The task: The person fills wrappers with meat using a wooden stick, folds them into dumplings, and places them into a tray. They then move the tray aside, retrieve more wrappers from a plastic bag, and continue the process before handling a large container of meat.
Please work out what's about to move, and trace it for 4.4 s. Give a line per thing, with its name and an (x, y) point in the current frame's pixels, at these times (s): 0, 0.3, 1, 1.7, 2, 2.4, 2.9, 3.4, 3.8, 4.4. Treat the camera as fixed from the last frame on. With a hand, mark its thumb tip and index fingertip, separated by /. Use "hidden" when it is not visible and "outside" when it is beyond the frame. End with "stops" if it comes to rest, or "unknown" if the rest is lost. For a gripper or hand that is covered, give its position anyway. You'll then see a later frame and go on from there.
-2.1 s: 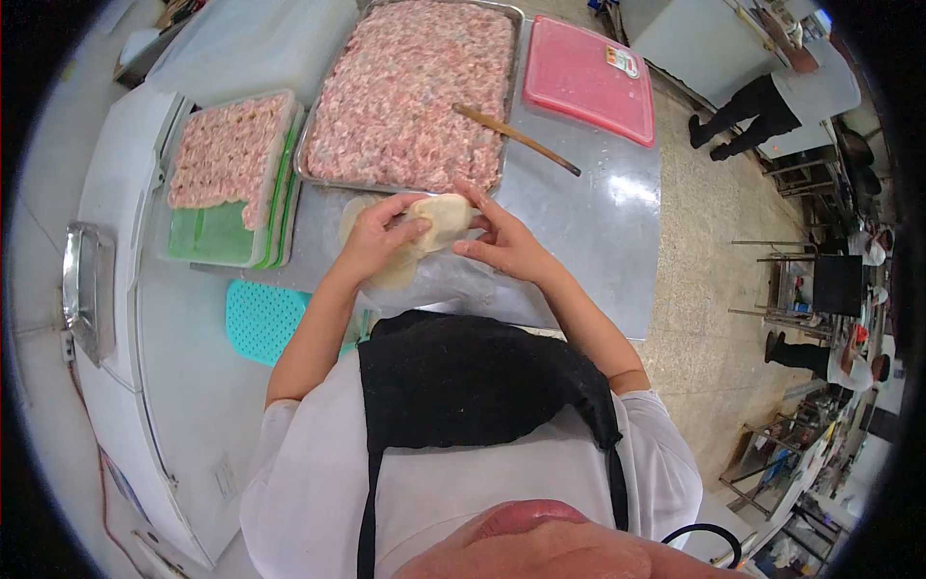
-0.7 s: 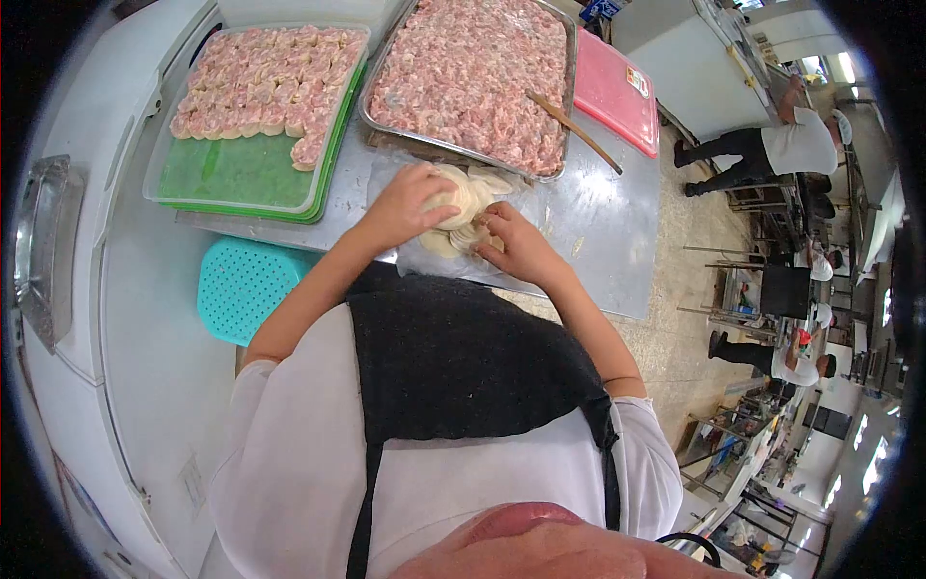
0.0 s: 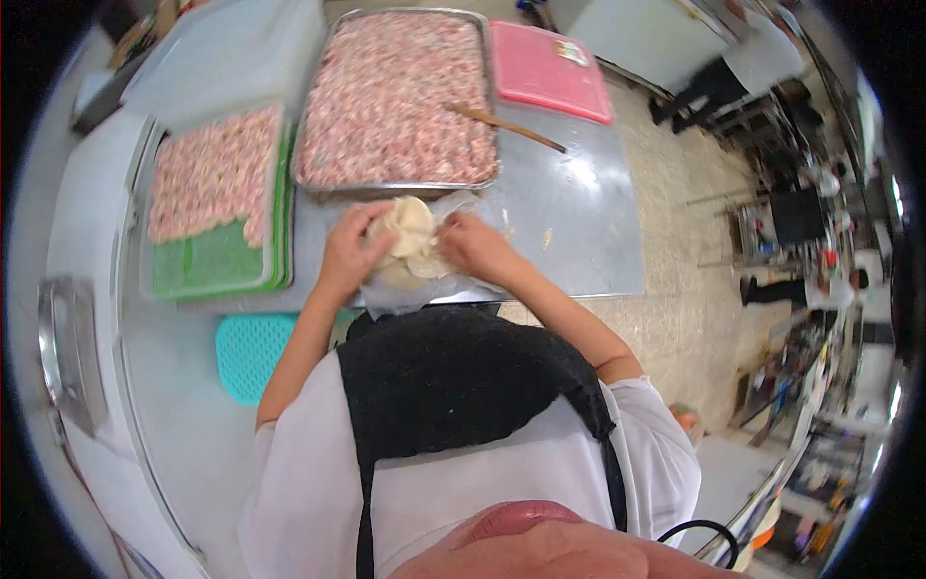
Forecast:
left hand: (388, 229)/(382, 205) (423, 248)/(418, 217) (358, 273)/(349, 252) (396, 253)/(397, 231) (392, 247)/(381, 222) (360, 238)/(357, 222) (402, 254)/(409, 230) (395, 234)/(391, 208) (396, 247)/(399, 225) (368, 230)/(362, 221)
right hand: (445, 241)/(442, 226) (450, 255)/(444, 227) (437, 255)/(419, 217) (446, 262)/(437, 236) (425, 252)/(424, 226) (439, 242)/(438, 226) (445, 257)/(445, 241) (442, 241)/(442, 230) (430, 254)/(430, 234) (454, 215)/(454, 198)

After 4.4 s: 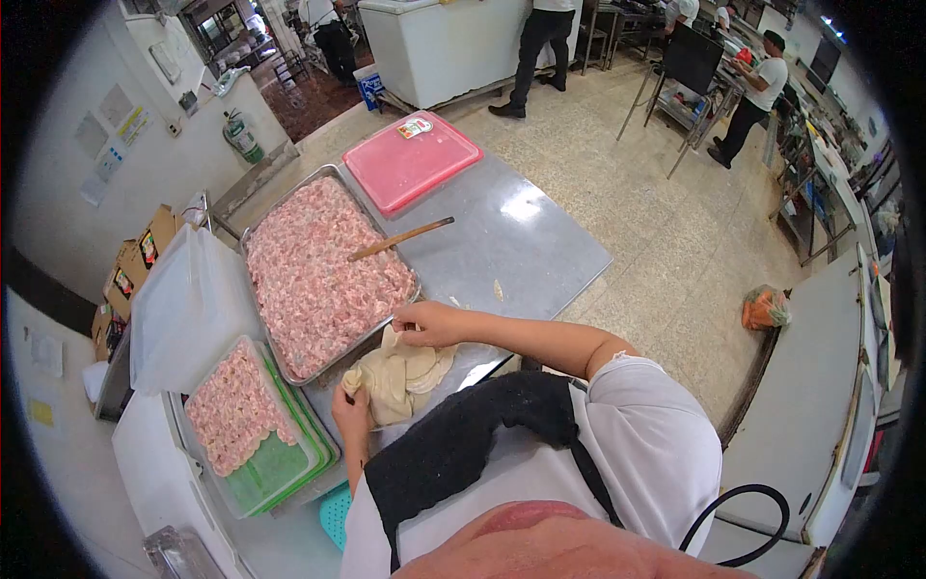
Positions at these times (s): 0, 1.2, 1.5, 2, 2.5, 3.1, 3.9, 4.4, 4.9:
stack of round dumpling wrappers: (396, 375) (390, 382) (387, 375) (380, 376) (373, 384) (378, 386) (383, 381) (360, 386) (380, 380)
left hand: (363, 384)/(356, 381) (389, 377)/(382, 363) (350, 381)/(344, 372) (392, 374)/(384, 367) (365, 420)/(356, 412) (359, 389)/(350, 387) (366, 427)/(357, 422) (351, 386)/(339, 380) (396, 370)/(386, 353)
right hand: (402, 337)/(396, 324) (411, 374)/(400, 357) (413, 329)/(415, 327) (416, 361)/(411, 349) (413, 335)/(419, 327) (431, 359)/(429, 342) (429, 332)/(431, 322) (385, 362)/(380, 355) (411, 240)/(400, 236)

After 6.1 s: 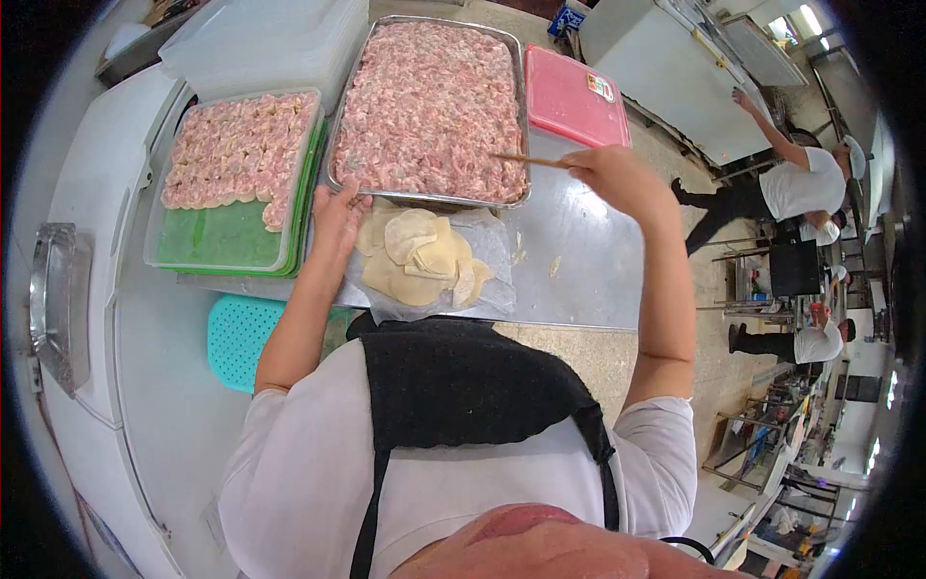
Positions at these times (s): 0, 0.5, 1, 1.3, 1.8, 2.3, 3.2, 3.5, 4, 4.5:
wooden stick: (544, 162) (518, 177) (516, 184) (561, 169) (547, 201) (516, 196) (506, 203) (502, 184) (482, 155) (447, 149)
single round dumpling wrapper: hidden hidden hidden hidden (417, 236) (401, 249) (429, 239) (427, 188) (406, 145) (381, 138)
scoop of minced meat: hidden hidden hidden hidden hidden hidden (471, 191) (462, 168) (408, 139) (386, 132)
left hand: (353, 174)/(345, 173) (392, 228)/(388, 221) (470, 294)/(470, 283) (484, 277)/(480, 273) (405, 211)/(419, 209) (414, 237)/(403, 230) (434, 218)/(448, 215) (409, 162)/(426, 158) (354, 110)/(396, 102) (356, 94)/(391, 94)
right hand: (576, 162)/(568, 156) (541, 179)/(541, 180) (534, 182)/(541, 183) (587, 163)/(595, 169) (559, 203)/(571, 209) (522, 196)/(531, 198) (520, 198)/(530, 200) (513, 186)/(511, 200) (513, 179)/(516, 170) (480, 167)/(483, 161)

